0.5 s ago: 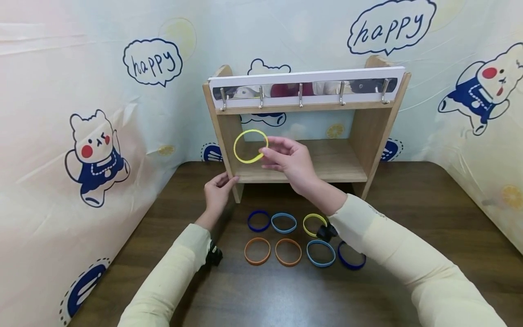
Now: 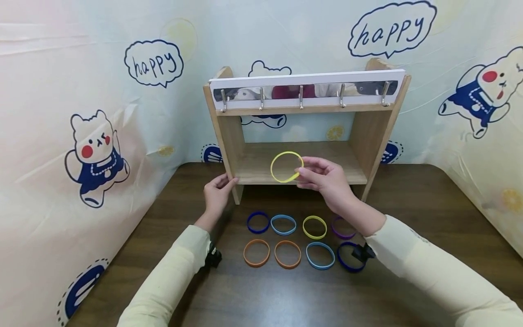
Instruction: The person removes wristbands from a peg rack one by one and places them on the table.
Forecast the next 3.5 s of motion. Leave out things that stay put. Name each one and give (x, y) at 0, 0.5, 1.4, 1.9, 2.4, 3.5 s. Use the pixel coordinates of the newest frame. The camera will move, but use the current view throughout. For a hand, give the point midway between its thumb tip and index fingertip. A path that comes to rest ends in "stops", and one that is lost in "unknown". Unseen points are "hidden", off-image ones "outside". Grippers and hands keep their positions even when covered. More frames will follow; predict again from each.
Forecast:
yellow wristband: (287, 167) (319, 187) (359, 219) (379, 235) (388, 250) (385, 258)
right hand: (292, 165) (324, 185) (365, 217) (386, 231) (396, 244) (391, 252)

